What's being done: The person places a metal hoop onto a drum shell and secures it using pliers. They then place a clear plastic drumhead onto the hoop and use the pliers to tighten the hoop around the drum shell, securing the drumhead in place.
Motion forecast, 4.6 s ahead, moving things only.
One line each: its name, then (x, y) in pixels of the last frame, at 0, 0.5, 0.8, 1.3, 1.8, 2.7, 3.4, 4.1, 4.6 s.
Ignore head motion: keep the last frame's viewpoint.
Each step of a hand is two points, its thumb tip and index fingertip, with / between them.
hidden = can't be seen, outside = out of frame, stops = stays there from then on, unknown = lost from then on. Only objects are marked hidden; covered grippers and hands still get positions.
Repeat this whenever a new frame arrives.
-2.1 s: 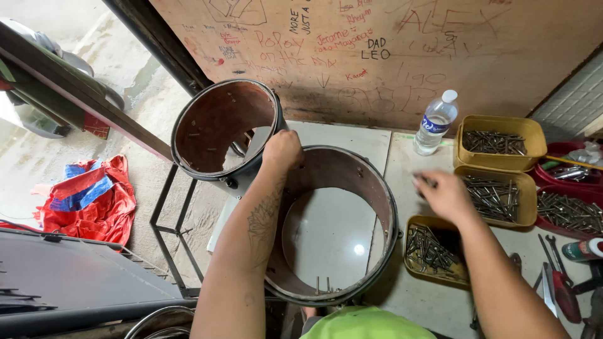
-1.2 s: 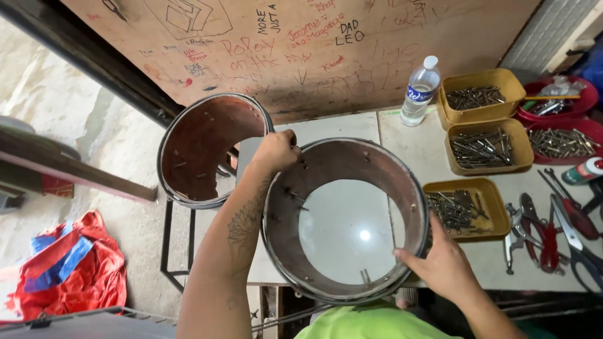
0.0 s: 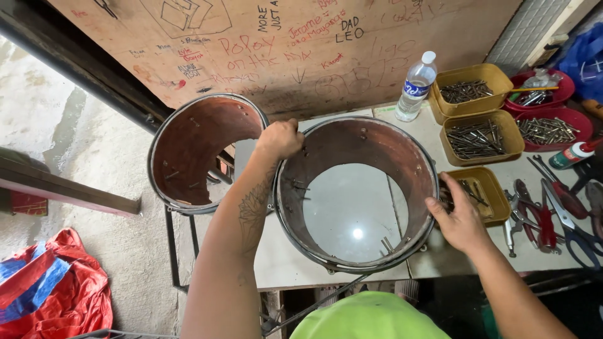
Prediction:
left hand: (301, 132)/(291, 134) (302, 129)/(290, 139) (301, 128)/(289, 138) (298, 133)/(290, 131) (298, 128)/(289, 138) (303, 135)/(299, 124) (301, 121)/(290, 124) (285, 151)/(277, 150) (272, 202)/(260, 208)
right hand: (427, 201)/(442, 175) (417, 202)/(438, 174) (417, 202)/(438, 172) (416, 203)/(438, 174) (419, 202)/(439, 173) (419, 203)/(440, 174) (420, 206)/(440, 175) (336, 174)/(336, 166) (285, 135)/(304, 137)

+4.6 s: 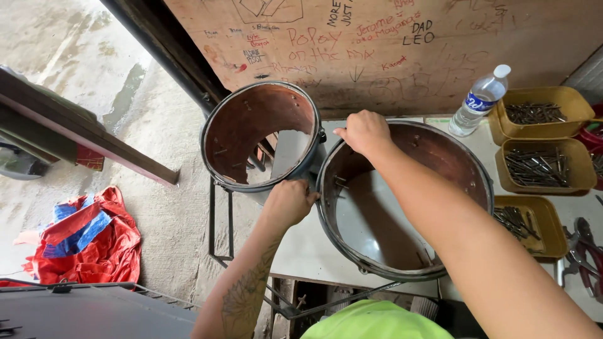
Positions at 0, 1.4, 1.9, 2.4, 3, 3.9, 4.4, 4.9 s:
metal tension bolt: hidden hidden hidden hidden (377, 105) (326, 171) (302, 202) (307, 195)
left hand: (316, 194)/(303, 198) (308, 202)/(309, 194) (311, 199)/(306, 200) (318, 189)/(307, 203) (318, 190)/(305, 203) (323, 187)/(308, 196) (311, 208)/(311, 198) (310, 208)/(308, 205)
right hand: (338, 131)/(356, 137) (349, 131)/(345, 134) (346, 132)/(344, 132) (342, 129)/(350, 132) (386, 105)/(381, 98) (442, 200)/(448, 185) (306, 195)/(318, 199) (310, 195)/(317, 198)

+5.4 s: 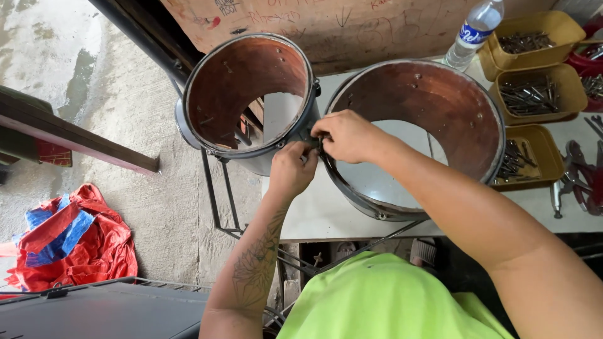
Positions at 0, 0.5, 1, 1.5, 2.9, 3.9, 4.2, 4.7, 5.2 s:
twin drum shells with black metal frame: (410, 137) (403, 141) (408, 142) (395, 101) (390, 76) (388, 76) (390, 76) (398, 72) (406, 69)
small metal drum key: (305, 156) (308, 154) (311, 152) (311, 124) hidden hidden (313, 73) (457, 156) hidden
left hand: (313, 152)/(308, 154) (317, 150)/(310, 150) (318, 149)/(313, 153) (318, 127)/(314, 127) (318, 105)/(312, 107) (313, 94)/(311, 86) (314, 81)/(312, 71) (458, 152)/(463, 138) (425, 138)/(425, 129)
right hand: (323, 141)/(314, 136) (481, 126)/(478, 119) (474, 203)/(483, 171) (465, 113)/(471, 100) (374, 206)/(373, 188) (368, 207)/(367, 189) (368, 207)/(367, 190) (451, 166)/(464, 149) (506, 170)/(510, 169)

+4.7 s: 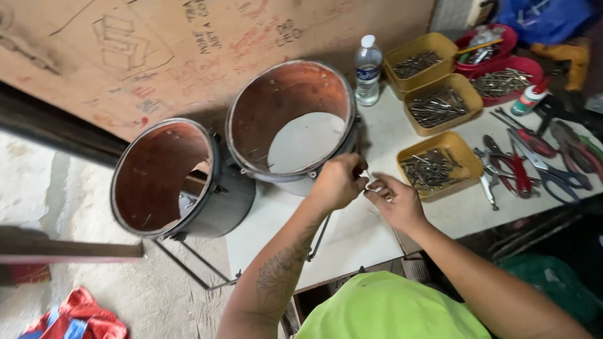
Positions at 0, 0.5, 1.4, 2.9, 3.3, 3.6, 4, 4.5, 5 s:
twin drum shells with black metal frame: (291, 129) (297, 125) (303, 124) (298, 125) stops
shallow yellow tray of bolts: (439, 166) (439, 166) (437, 161) (439, 99) (434, 107) (440, 103) stops
left hand: (365, 181)/(365, 168) (333, 177)/(330, 169) (337, 194)/(334, 188) (341, 186)/(334, 186) (340, 186)/(334, 186) (340, 184)/(334, 184) (341, 183)/(334, 183) (342, 197)/(332, 186) (217, 283)/(185, 291)
right hand: (368, 193)/(375, 175) (427, 179)/(433, 175) (458, 182)/(442, 181) (439, 123)/(434, 106) (426, 94)/(421, 83) (429, 97)/(428, 79) (423, 108)/(421, 86) (388, 174)/(381, 154) (325, 221)/(319, 200)

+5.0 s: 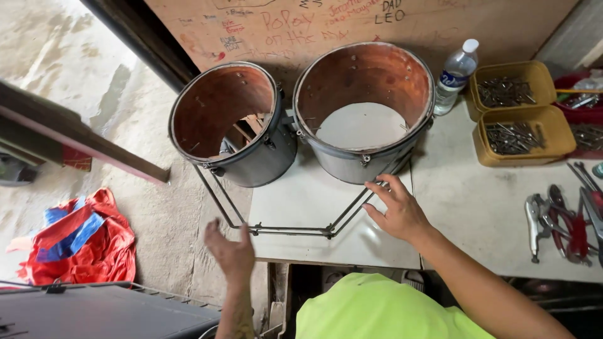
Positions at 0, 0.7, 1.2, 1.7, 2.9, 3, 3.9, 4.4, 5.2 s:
left hand: (246, 224)/(215, 221) (249, 216)/(228, 212) (218, 228)/(223, 224) (257, 245)/(247, 247) (256, 246)/(242, 247) (256, 246)/(241, 247) (260, 249)/(245, 252) (242, 245)/(231, 248) (308, 209)/(298, 197)
right hand: (366, 206)/(367, 184) (397, 247)/(414, 220) (405, 258)/(416, 223) (414, 270)/(417, 236) (415, 271)/(418, 251) (410, 273)/(415, 253) (421, 272)/(425, 260) (469, 297)/(487, 294) (425, 257)/(435, 245)

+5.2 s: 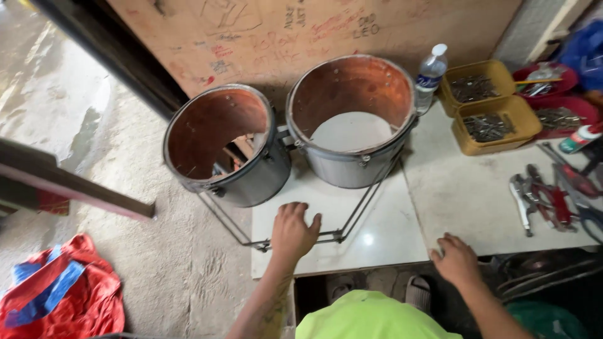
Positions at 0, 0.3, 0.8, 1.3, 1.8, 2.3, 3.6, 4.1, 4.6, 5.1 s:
red-handled screwdriver: (561, 205) (561, 205) (561, 205) (561, 205) (561, 205) (561, 205) (556, 191) (561, 188) (552, 184) (556, 188)
left hand: (319, 216)/(307, 206) (322, 221)/(311, 217) (358, 196)/(350, 202) (376, 197)/(356, 191) (380, 197)/(362, 200) (388, 195)/(370, 204) (383, 196)/(373, 204) (380, 196)/(368, 208) (378, 196)/(363, 205) (374, 198)/(358, 205)
right hand: (432, 251)/(439, 238) (434, 258)/(437, 241) (471, 250)/(472, 235) (491, 255)/(485, 240) (496, 257)/(487, 241) (503, 257)/(490, 240) (548, 214)/(552, 203) (544, 196)/(546, 193) (551, 189)/(552, 190) (547, 198)/(548, 199)

